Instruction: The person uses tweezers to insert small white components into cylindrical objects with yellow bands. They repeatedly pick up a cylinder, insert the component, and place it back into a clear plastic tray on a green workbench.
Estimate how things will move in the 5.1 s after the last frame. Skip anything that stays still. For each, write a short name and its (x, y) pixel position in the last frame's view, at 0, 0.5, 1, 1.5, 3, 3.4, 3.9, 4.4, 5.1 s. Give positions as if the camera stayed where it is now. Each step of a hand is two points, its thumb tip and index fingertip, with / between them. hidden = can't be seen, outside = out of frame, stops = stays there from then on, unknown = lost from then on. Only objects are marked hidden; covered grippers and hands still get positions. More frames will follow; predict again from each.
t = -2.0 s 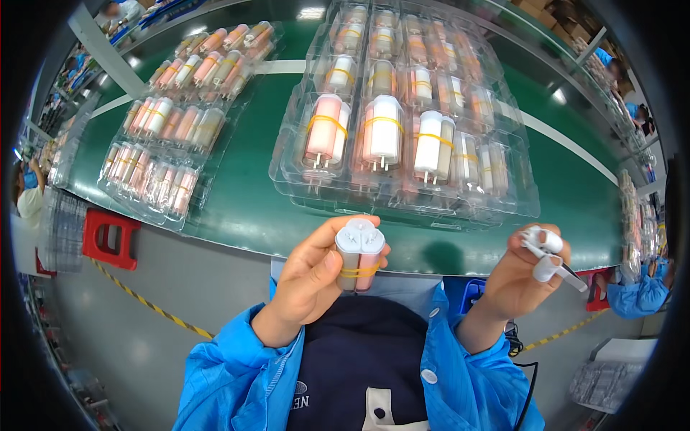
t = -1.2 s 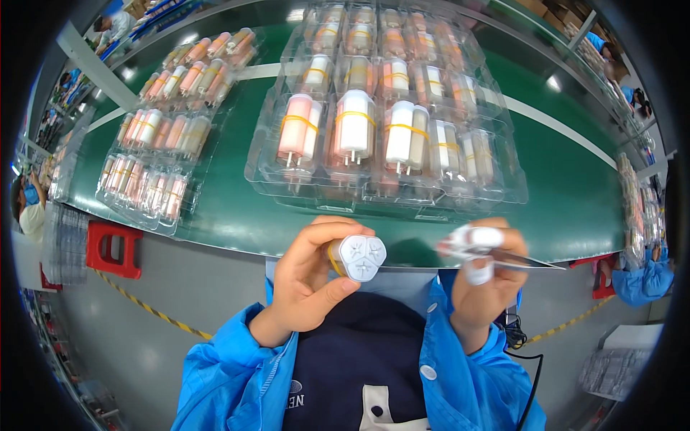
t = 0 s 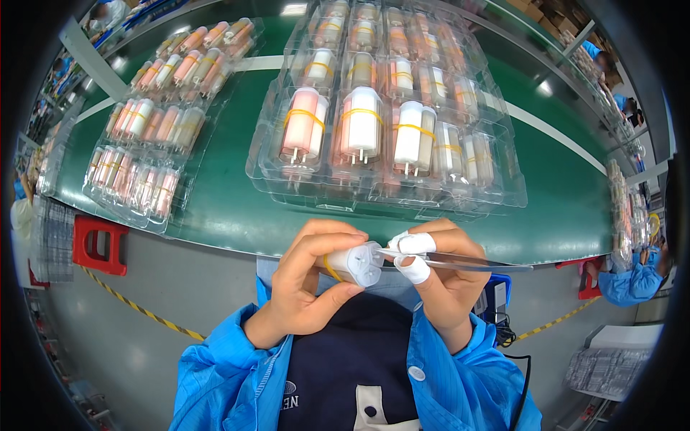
metal tweezers with white tips: (453, 262) (450, 267) (451, 244) (449, 253) (496, 279) (551, 244) (543, 239) (540, 229) (464, 252)
cylinder bundle with yellow band: (353, 263) (349, 261) (350, 260) (344, 253) (333, 274) outside (320, 52) (313, 56) (313, 56)
cylinder bundle with yellow band: (135, 117) (135, 117) (135, 117) (135, 117) (135, 117) (135, 117) (135, 117) (124, 119) (301, 249)
left hand: (363, 287)/(360, 241) (362, 285)/(358, 238) (362, 286)/(356, 232) (342, 280)/(346, 220) (310, 278)/(338, 217) (303, 16)/outside (325, 60)/(305, 33) (149, 122)/(138, 110) (321, 274)/(305, 218)
right hand: (401, 261)/(407, 243) (394, 261)/(401, 246) (397, 253)/(398, 239) (399, 263)/(403, 244) (455, 284)/(465, 259) (542, 229)/(540, 219) (531, 227)/(531, 215) (530, 217)/(529, 205) (425, 249)/(430, 236)

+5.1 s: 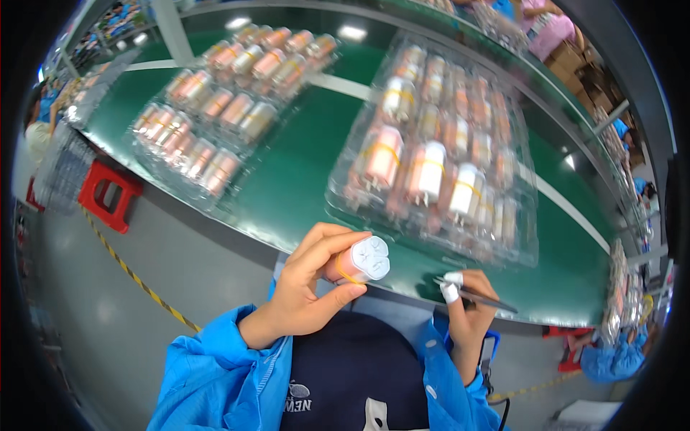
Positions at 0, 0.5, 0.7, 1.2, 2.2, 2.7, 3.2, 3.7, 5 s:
metal tweezers with white tips: (477, 296) (461, 303) (461, 299) (459, 296) (460, 294) (462, 291) (464, 292) (464, 288) (492, 329)
cylinder bundle with yellow band: (356, 261) (383, 288) (386, 288) (384, 287) (383, 283) (382, 282) (384, 285) (383, 284) (398, 312)
left hand: (364, 287)/(363, 235) (379, 308)/(392, 263) (379, 306)/(394, 263) (381, 306)/(394, 263) (381, 301)/(392, 261) (378, 299)/(395, 261) (382, 305)/(395, 263) (382, 304)/(393, 262) (392, 340)/(409, 287)
right hand: (445, 287)/(452, 277) (413, 304)/(425, 283) (415, 299)/(426, 280) (417, 294)/(425, 277) (413, 288)/(419, 275) (415, 288)/(420, 274) (420, 288)/(428, 274) (421, 284)/(425, 274) (448, 325)/(465, 310)

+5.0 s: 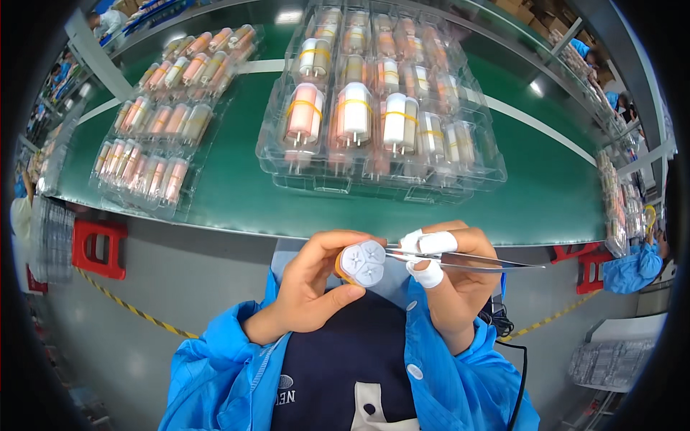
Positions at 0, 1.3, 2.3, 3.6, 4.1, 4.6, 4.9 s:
metal tweezers with white tips: (464, 260) (448, 255) (438, 232) (440, 244) (440, 248) (437, 241) (447, 231)
cylinder bundle with yellow band: (360, 264) (367, 262) (374, 269) (360, 250) (359, 251) (359, 253) (354, 245)
left hand: (364, 295)/(366, 236) (369, 281)/(371, 232) (363, 278)/(374, 242) (367, 271)/(362, 228) (366, 271)/(362, 229) (363, 267)/(365, 232) (362, 269)/(357, 222)
right hand: (412, 266)/(425, 245) (396, 254)/(402, 240) (396, 248)/(395, 240) (389, 250)/(395, 236) (389, 253)/(393, 239) (382, 252)/(382, 240) (399, 245)/(403, 229)

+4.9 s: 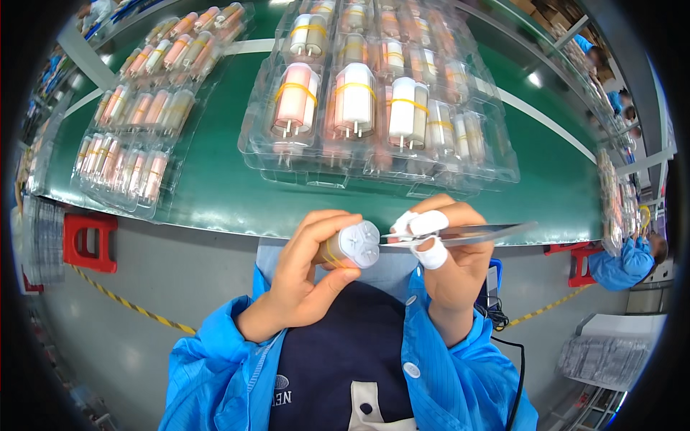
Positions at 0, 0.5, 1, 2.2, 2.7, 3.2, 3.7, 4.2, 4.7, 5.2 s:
metal tweezers with white tips: (459, 235) (452, 235) (446, 244) (455, 233) (439, 241) (438, 252) (434, 251) (434, 247) (435, 244) (435, 242)
left hand: (360, 272)/(355, 220) (358, 275)/(349, 218) (359, 274)/(352, 227) (360, 270)/(347, 218) (358, 274)/(346, 230) (359, 266)/(343, 234) (356, 264)/(345, 233) (356, 262)/(348, 228) stops
right hand: (404, 249)/(410, 231) (401, 241)/(404, 222) (393, 245)/(398, 230) (405, 243)/(405, 224) (394, 247)/(397, 229) (384, 255)/(390, 234) (385, 253)/(386, 238) (383, 250)/(386, 234) stops

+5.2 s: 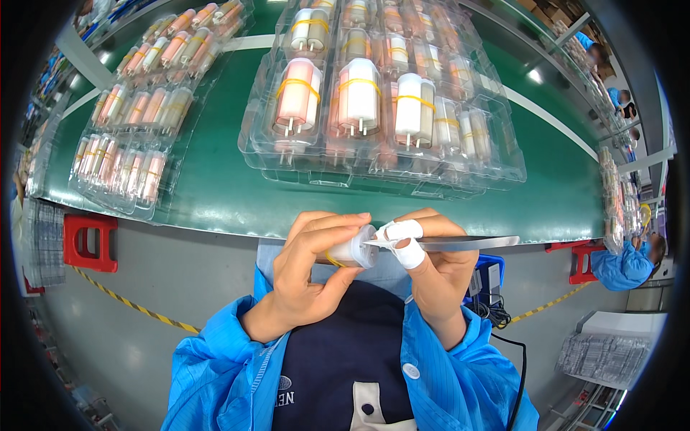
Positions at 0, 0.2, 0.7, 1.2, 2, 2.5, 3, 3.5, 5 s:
left hand: (362, 264)/(352, 228) (361, 264)/(353, 228) (358, 263)/(355, 233) (367, 270)/(355, 229) (361, 275)/(344, 235) (361, 271)/(344, 239) (359, 270)/(340, 236) (355, 263)/(346, 231) (328, 247)/(376, 231)
right hand: (393, 250)/(396, 233) (395, 247)/(397, 232) (385, 245)/(383, 236) (397, 251)/(397, 233) (400, 249)/(403, 230) (395, 250)/(399, 232) (395, 248)/(398, 232) (386, 242)/(383, 231) (405, 253)/(407, 220)

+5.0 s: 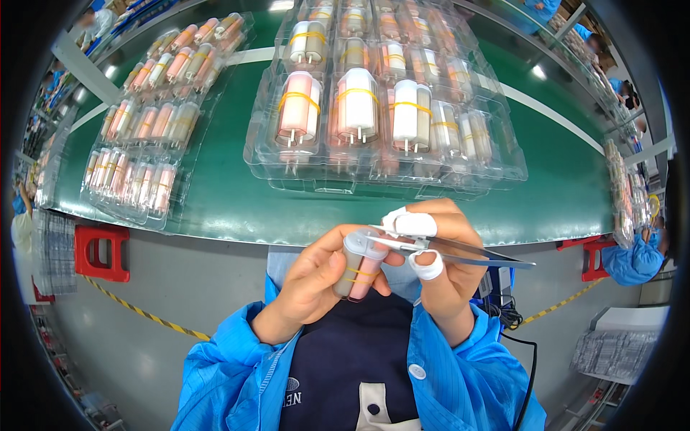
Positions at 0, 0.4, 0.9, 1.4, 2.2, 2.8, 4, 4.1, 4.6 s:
metal tweezers with white tips: (453, 249) (466, 258) (538, 220) (533, 215) (532, 208) (522, 212) (443, 273) (440, 271) (433, 267)
cylinder bundle with yellow band: (361, 264) (377, 276) hidden hidden (453, 122) stops
cylinder bundle with yellow band: (109, 170) (109, 170) (109, 170) (109, 170) (112, 165) (115, 160) (350, 264) (347, 263) hidden
left hand: (332, 251)/(381, 235) (362, 274)/(389, 236) (492, 122)/(482, 82) (501, 138)/(476, 85) (129, 147)/(115, 140) (104, 151)/(113, 136) (363, 284)/(363, 228) (362, 283)/(361, 228) unknown
right hand: (406, 255)/(407, 223) (423, 257)/(421, 229) (538, 210)/(532, 193) (529, 203)/(520, 191) (527, 196)/(521, 187) (502, 209)/(502, 204) (383, 285)/(390, 258) (378, 283)/(383, 259) (376, 274)/(376, 253)

